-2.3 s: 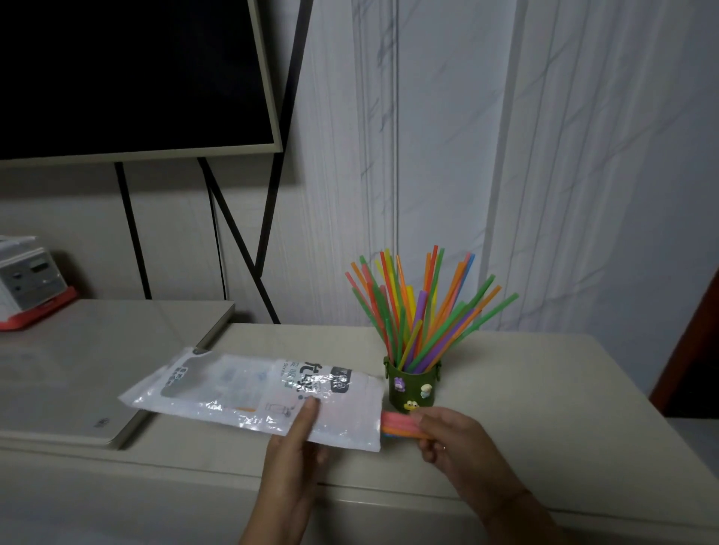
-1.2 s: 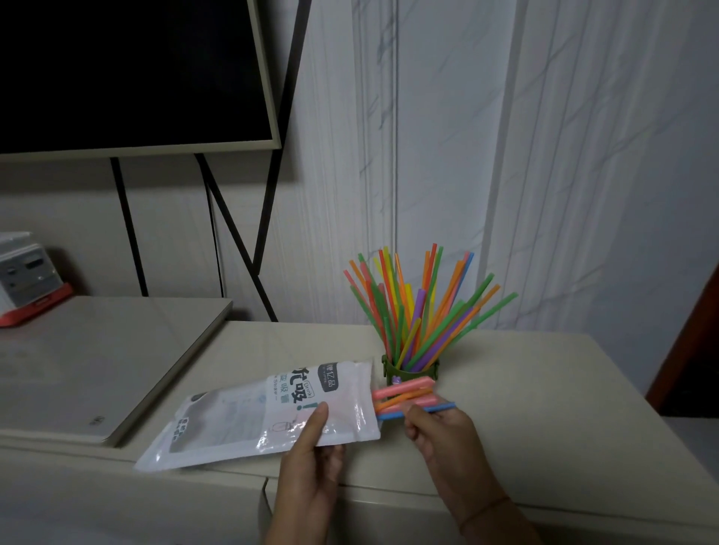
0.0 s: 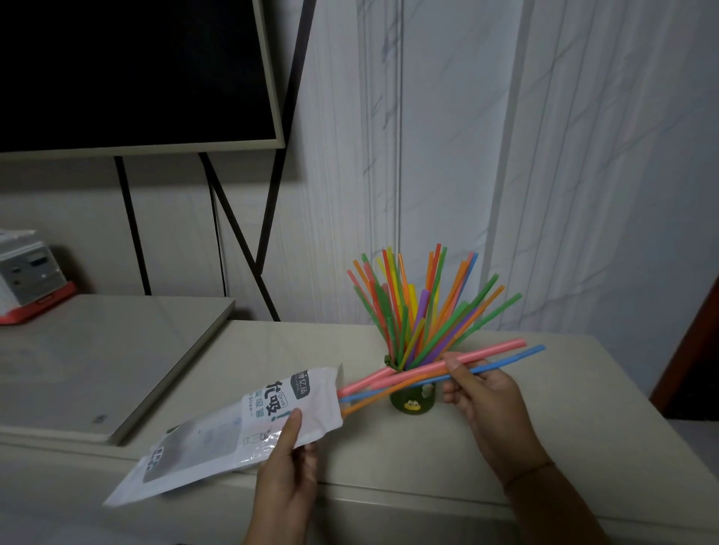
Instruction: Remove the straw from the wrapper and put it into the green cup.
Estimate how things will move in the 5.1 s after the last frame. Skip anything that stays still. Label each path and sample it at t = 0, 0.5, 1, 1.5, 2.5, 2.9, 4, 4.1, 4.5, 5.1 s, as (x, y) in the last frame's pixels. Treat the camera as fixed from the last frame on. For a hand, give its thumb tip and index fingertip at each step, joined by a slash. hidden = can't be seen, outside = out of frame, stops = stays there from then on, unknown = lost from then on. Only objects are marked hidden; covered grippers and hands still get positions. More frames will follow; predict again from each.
white plastic straw wrapper: (230, 436) (213, 441) (224, 435) (232, 426) (268, 405) (249, 418) (245, 420) (248, 419) (257, 415) (277, 416)
pink and blue straws: (440, 370) (510, 326) (456, 331) (449, 339) (454, 335) (454, 335) (454, 335) (454, 335) hidden hidden
pink and orange straws: (362, 391) (347, 388) (362, 389) (371, 388) (406, 408) (397, 402) (505, 340) (508, 328) (455, 332) (445, 337)
left hand: (304, 412)/(288, 397) (287, 414)/(269, 399) (296, 413)/(281, 396) (303, 407)/(289, 389) (343, 411)/(331, 393) (319, 411)/(305, 392) (316, 416)/(302, 397) (318, 415)/(304, 398) (324, 413)/(310, 396) (339, 422)/(327, 400)
right hand: (449, 359)/(442, 357) (507, 313)/(503, 314) (438, 340)/(436, 345) (428, 366)/(434, 360) (415, 401)/(401, 400) (438, 386)/(427, 384) (492, 329)/(483, 330) (489, 319)/(483, 319) (439, 335)/(434, 341) (432, 344)/(433, 347)

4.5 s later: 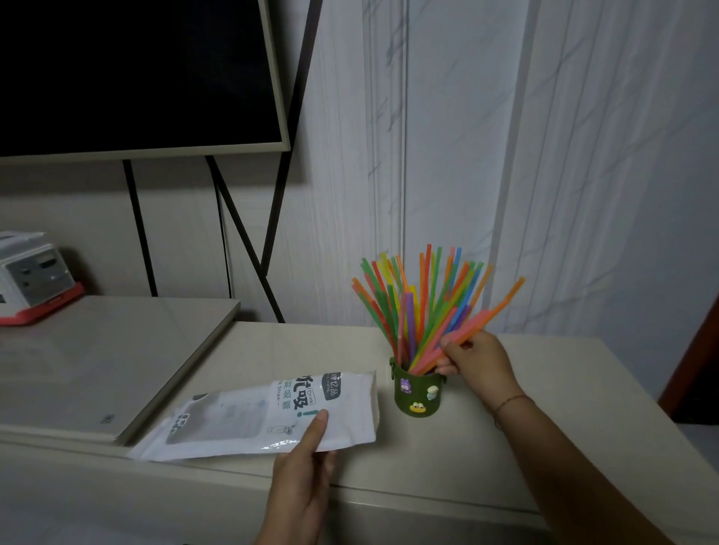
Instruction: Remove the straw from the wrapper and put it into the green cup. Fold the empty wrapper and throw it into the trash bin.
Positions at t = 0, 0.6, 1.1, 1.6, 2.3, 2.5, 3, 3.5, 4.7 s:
white plastic straw wrapper: (263, 417) (283, 417) (314, 417) (368, 443) (370, 456) (379, 472) (390, 482) (428, 468) outside
left hand: (329, 415)/(316, 398) (344, 424)/(332, 402) (373, 444)/(357, 410) (392, 491)/(397, 434) (343, 470)/(355, 455) (347, 474)/(358, 459) (326, 418)/(355, 429) (399, 443)/(401, 422) outside
right hand: (445, 337)/(440, 344) (438, 346)/(439, 350) (432, 362)/(440, 378) (380, 437)/(372, 434) (403, 430)/(392, 425) (407, 429)/(392, 430) (401, 439)/(404, 397) (439, 420)/(429, 412) outside

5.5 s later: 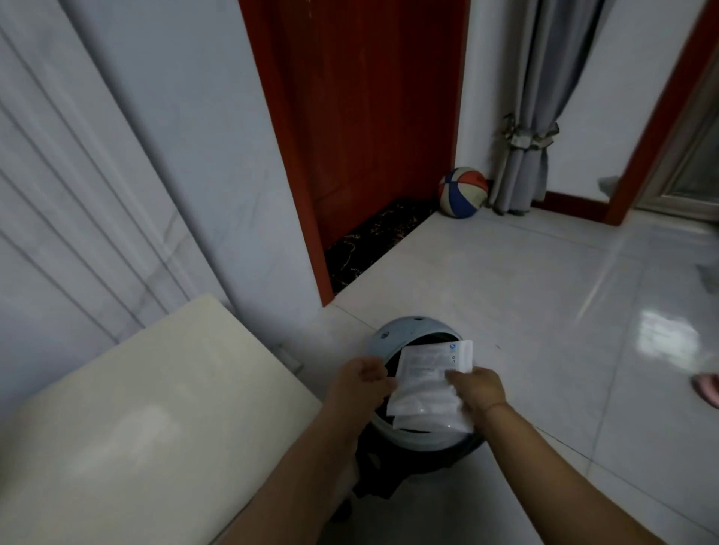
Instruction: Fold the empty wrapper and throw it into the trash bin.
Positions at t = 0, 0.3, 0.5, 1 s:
white plastic straw wrapper: (433, 385) (415, 385) (415, 381) (409, 393)
right hand: (446, 374)/(449, 377) (431, 372)/(436, 376) (438, 368)/(441, 373) (434, 362)/(448, 361)

